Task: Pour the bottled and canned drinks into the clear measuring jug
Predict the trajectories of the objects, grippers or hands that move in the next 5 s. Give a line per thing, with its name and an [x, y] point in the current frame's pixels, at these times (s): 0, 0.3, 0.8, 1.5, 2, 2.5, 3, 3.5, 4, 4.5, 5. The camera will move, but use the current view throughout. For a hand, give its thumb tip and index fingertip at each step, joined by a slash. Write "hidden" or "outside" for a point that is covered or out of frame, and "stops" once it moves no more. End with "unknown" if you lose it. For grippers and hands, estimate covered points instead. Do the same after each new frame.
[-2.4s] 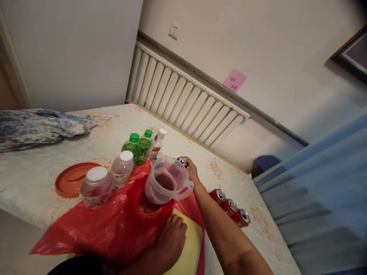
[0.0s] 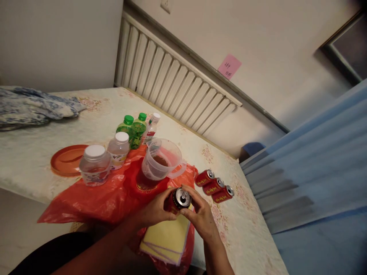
red can with black rim: [178, 201] [176, 200] [174, 204] [166, 187] [159, 173] stops
clear plastic measuring jug: [159, 165] [159, 165] [156, 164] [187, 151] [201, 173] [197, 179] [193, 185] [192, 185] [192, 185] [193, 184] [195, 184]
right hand: [181, 211]/[182, 188] [195, 174]/[192, 168] [181, 159]/[181, 169] [215, 138]/[218, 149] [228, 150]/[235, 166] unknown

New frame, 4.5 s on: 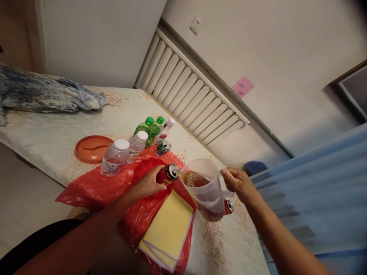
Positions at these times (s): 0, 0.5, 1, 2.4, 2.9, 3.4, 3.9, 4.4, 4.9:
red can with black rim: [168, 175] [168, 175] [168, 175] [168, 176] [168, 176] [168, 176] [167, 176] [168, 190] [172, 210]
clear plastic measuring jug: [204, 189] [205, 190] [205, 190] [206, 190] [205, 190] [204, 190] [197, 188] [194, 167] [169, 164]
left hand: [165, 186]/[168, 168] [164, 186]/[168, 168] [164, 186]/[168, 168] [164, 186]/[167, 169] [164, 186]/[167, 169] [163, 187]/[167, 169] [164, 187]/[167, 169] [161, 207]/[172, 182] [161, 231]/[176, 201]
right hand: [220, 170]/[230, 184] [221, 169]/[231, 183] [221, 169]/[230, 183] [221, 170]/[231, 182] [220, 170]/[231, 182] [219, 171]/[229, 183] [216, 172]/[223, 185] [223, 159]/[223, 172] [196, 159]/[193, 170]

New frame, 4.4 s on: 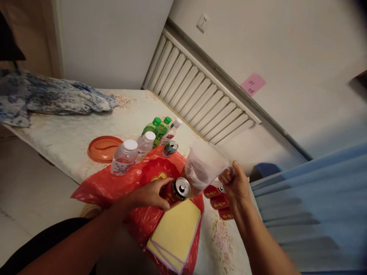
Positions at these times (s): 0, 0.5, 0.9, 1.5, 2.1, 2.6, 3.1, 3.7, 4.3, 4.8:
red can with black rim: [175, 191] [179, 209] [186, 211] [202, 204] [224, 233] [254, 254] [258, 239] [255, 231] [251, 228] [251, 227]
clear plastic measuring jug: [202, 168] [176, 165] stops
left hand: [168, 208]/[179, 183] [169, 232]/[183, 202] [175, 233]/[190, 204] [191, 218]/[199, 196] [199, 234]/[200, 209] [188, 213]/[186, 205] [187, 211]/[186, 206] stops
right hand: [233, 160]/[233, 174] [204, 160]/[201, 171] [205, 165]/[197, 172] [196, 218]/[200, 202] [212, 238]/[215, 224] [239, 249]/[241, 240] [246, 232]/[249, 228] [241, 229]/[244, 224] [237, 228]/[241, 224] [237, 227]/[241, 222]

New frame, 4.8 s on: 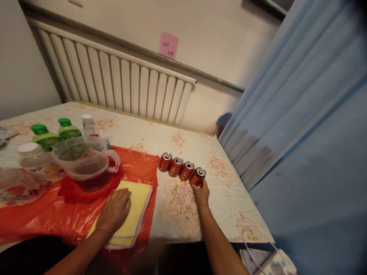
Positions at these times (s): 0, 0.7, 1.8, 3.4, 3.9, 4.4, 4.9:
green drink can: [106, 145] [106, 145] [106, 145] hidden hidden [108, 144] [126, 172]
left hand: [129, 198]/[131, 193] [129, 198]/[131, 193] [130, 198]/[131, 193] [128, 203]/[130, 201] [137, 204]/[134, 202] [129, 202]/[131, 200] [123, 199]/[119, 178]
right hand: [193, 184]/[198, 178] [193, 183]/[197, 178] [193, 183]/[198, 177] [125, 156]/[128, 152] unknown

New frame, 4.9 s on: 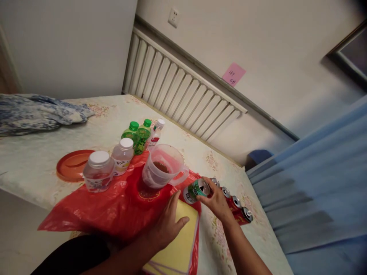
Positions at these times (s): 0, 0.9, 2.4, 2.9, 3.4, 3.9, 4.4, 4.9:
clear plastic measuring jug: [160, 170] [161, 171] [208, 203] [201, 206] [200, 206] [200, 203] stops
green drink can: [196, 191] [178, 211] [168, 186] stops
left hand: [182, 217]/[181, 192] [173, 230]/[178, 199] [166, 198]/[169, 176] stops
right hand: [197, 195]/[200, 177] [189, 171]/[181, 174] [234, 184]/[240, 201] [220, 187]/[227, 199] [216, 186]/[226, 197] [215, 182]/[223, 193] stops

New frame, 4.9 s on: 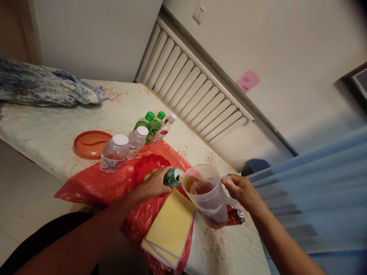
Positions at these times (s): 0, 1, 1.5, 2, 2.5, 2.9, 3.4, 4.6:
clear plastic measuring jug: [206, 196] [206, 195] [205, 196] [205, 196] [205, 195] [205, 195] [205, 195] [197, 170]
green drink can: [173, 178] [173, 178] [173, 178] [173, 179] [173, 179] [172, 179] [172, 179] [167, 186]
left hand: [169, 188]/[175, 170] [170, 188]/[175, 170] [170, 188]/[174, 170] [169, 188]/[174, 171] [169, 188]/[175, 171] [169, 188]/[174, 172] [169, 188]/[174, 172] [163, 200]/[172, 177]
right hand: [221, 178]/[228, 190] [219, 178]/[228, 190] [219, 179]/[228, 190] [218, 178]/[228, 189] [218, 178]/[227, 189] [218, 179]/[227, 190] [217, 178]/[226, 190] [226, 160]/[226, 174]

